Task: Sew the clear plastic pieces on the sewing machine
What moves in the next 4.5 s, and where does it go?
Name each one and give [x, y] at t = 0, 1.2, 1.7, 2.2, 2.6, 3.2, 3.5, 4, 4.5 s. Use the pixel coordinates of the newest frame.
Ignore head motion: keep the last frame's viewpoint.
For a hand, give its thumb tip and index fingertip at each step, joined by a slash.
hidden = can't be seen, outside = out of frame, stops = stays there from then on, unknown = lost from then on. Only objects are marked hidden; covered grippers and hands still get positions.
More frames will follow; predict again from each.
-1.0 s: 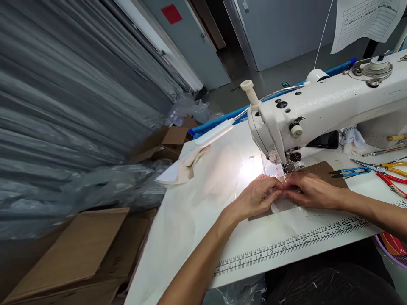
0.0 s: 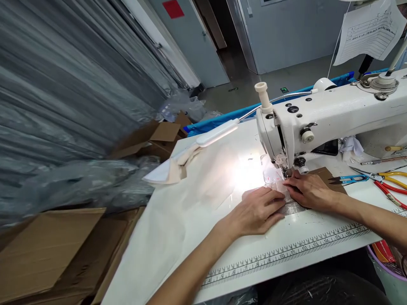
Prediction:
left hand: [283, 210]/[285, 205] [283, 199]/[286, 199] [280, 198]/[285, 198] [282, 199]/[287, 200] [282, 199]/[285, 201] [288, 208]/[283, 197] [287, 210]/[283, 189] [282, 202]/[281, 191] [286, 205]/[284, 188]
right hand: [288, 189]/[282, 185] [297, 202]/[283, 206] [296, 191]/[282, 189] [297, 190]/[283, 190] [300, 189]/[285, 187] [300, 200]/[285, 198] stops

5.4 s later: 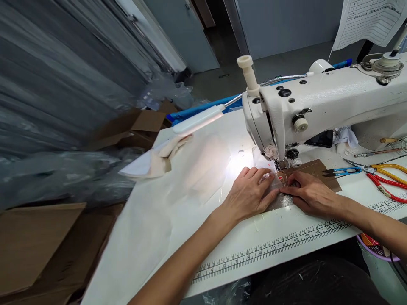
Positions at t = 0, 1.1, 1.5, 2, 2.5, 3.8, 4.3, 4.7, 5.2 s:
clear plastic piece: [272, 184] [267, 180] [268, 179] [267, 176] [267, 175] [264, 170] [261, 165] [257, 160] [255, 158]
left hand: [278, 189]/[274, 178] [274, 179]/[273, 168] [275, 180]/[275, 166] [272, 188]/[273, 189] [273, 195]/[276, 190] [273, 195]/[275, 183] [274, 190]/[275, 177] [276, 189]/[272, 172] [277, 188]/[272, 168]
right hand: [292, 194]/[276, 191] [286, 184]/[275, 181] [288, 183]/[275, 179] [289, 182]/[276, 179] [288, 183]/[275, 179] [288, 182]/[275, 176] [286, 181]/[276, 175] [286, 172]/[286, 174] [292, 167]/[289, 166]

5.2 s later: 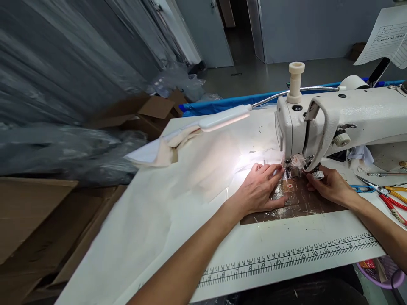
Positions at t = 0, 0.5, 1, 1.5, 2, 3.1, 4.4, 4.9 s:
clear plastic piece: [268, 163] [262, 162] [256, 159] hidden hidden hidden hidden hidden
clear plastic piece: hidden hidden hidden hidden hidden [207, 173] [277, 200] [295, 250]
left hand: [288, 196]/[283, 174] [285, 185]/[279, 170] [272, 171]/[266, 164] unknown
right hand: [305, 177]/[301, 175] [306, 176]/[304, 176] [307, 180]/[302, 181] [304, 190]/[294, 188] [306, 191]/[293, 187] [305, 192]/[295, 191] [305, 189]/[292, 186] [306, 194]/[288, 185]

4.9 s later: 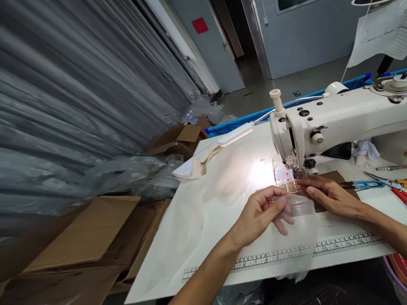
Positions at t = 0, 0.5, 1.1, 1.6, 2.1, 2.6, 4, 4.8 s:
clear plastic piece: [295, 233] [159, 247] hidden hidden hidden hidden hidden hidden
clear plastic piece: hidden hidden [229, 186] [263, 197] [290, 202] [289, 203] hidden hidden
clear plastic piece: hidden hidden hidden hidden hidden hidden [234, 179] [295, 196]
left hand: [294, 202]/[293, 201] [163, 205]/[169, 200] [234, 187]/[232, 182] [251, 187]/[255, 192] [275, 192]/[279, 188] [278, 182]/[274, 187] [233, 178]/[234, 179] [287, 194]/[281, 208]
right hand: [307, 189]/[294, 184] [305, 197]/[299, 193] [304, 196]/[297, 192] [305, 195]/[297, 193] [309, 187]/[299, 187] [310, 185]/[300, 187] [306, 193]/[299, 193] [309, 187]/[303, 190]

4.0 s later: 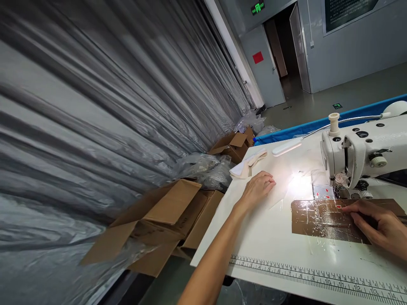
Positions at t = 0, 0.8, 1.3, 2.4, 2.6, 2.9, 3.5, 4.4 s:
clear plastic piece: [275, 185] [338, 214] [336, 216] [323, 214] [320, 211] [332, 216] [326, 211] [330, 211]
left hand: [274, 183]/[274, 184] [331, 210]/[321, 222] [336, 213]/[338, 220] [306, 189]/[305, 187] [304, 192]/[307, 184] [332, 221]/[344, 217] [321, 194]/[322, 192] [334, 209]/[334, 212]
right hand: [351, 214]/[340, 212] [354, 207]/[346, 210] [347, 211]/[344, 220] [345, 207]/[341, 200] [343, 210]/[337, 200] [345, 207]/[342, 208] [343, 211]/[342, 204] [345, 207]/[334, 201]

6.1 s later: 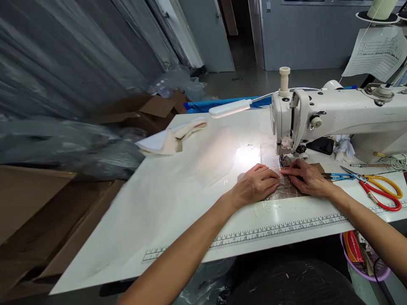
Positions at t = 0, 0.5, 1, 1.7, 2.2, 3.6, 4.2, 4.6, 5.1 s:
clear plastic piece: [274, 178] [274, 179] [271, 178] [273, 178] [272, 174] [271, 170] [271, 166] stops
left hand: [279, 182]/[279, 183] [280, 184]/[279, 184] [274, 171]/[276, 172] [277, 177]/[279, 171] [276, 173]/[279, 166] [276, 172]/[280, 164] [277, 181]/[279, 182] [276, 182]/[279, 183] [276, 186]/[279, 183]
right hand: [289, 175]/[278, 171] [291, 184]/[278, 184] [291, 183]/[279, 183] [290, 183]/[280, 184] [288, 180]/[280, 179] [287, 178]/[278, 176] stops

